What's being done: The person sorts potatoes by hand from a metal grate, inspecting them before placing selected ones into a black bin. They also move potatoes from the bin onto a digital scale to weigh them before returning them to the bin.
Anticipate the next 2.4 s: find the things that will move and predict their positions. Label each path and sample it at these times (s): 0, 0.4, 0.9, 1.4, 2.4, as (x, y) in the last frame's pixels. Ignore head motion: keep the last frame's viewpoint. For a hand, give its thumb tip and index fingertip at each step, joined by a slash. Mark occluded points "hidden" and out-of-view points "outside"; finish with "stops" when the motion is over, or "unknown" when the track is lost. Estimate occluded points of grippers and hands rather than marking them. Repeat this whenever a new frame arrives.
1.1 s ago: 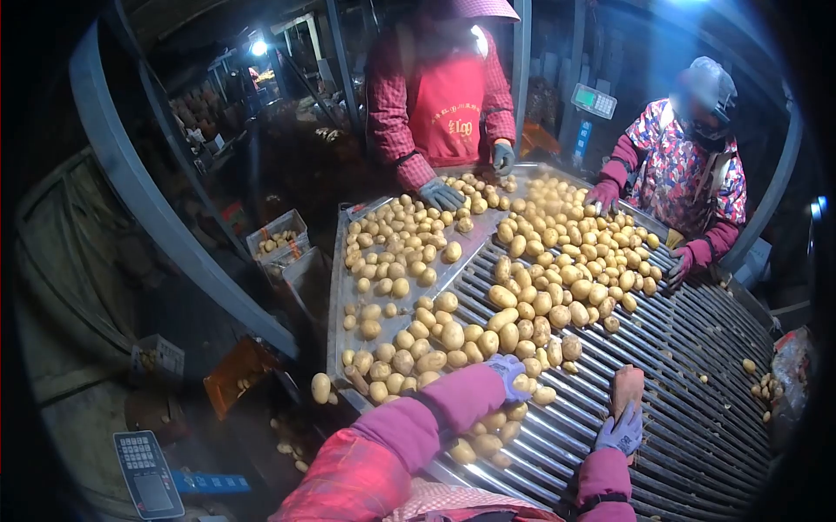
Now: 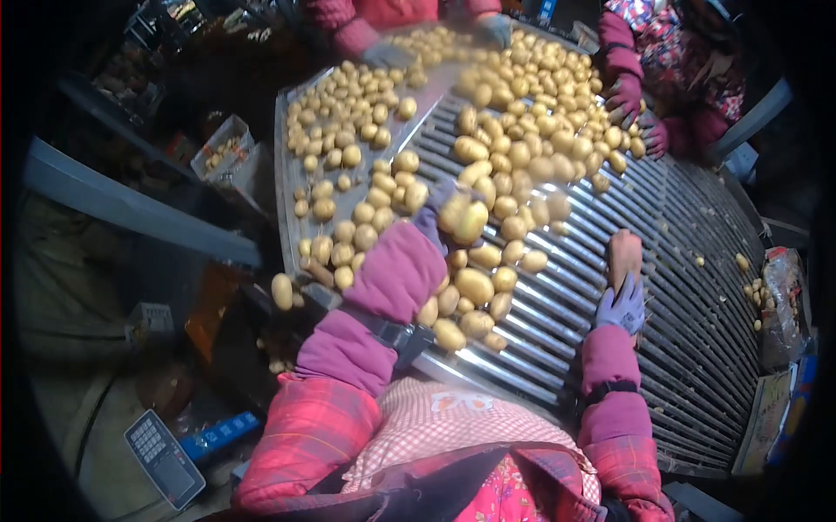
pair of yellow potatoes: (462, 217) (386, 250) (387, 255) (397, 252) (207, 216)
left hand: (458, 203)/(477, 203) (391, 236)/(411, 223) (409, 269)/(403, 237) (417, 272)/(412, 238) (167, 237)/(186, 230)

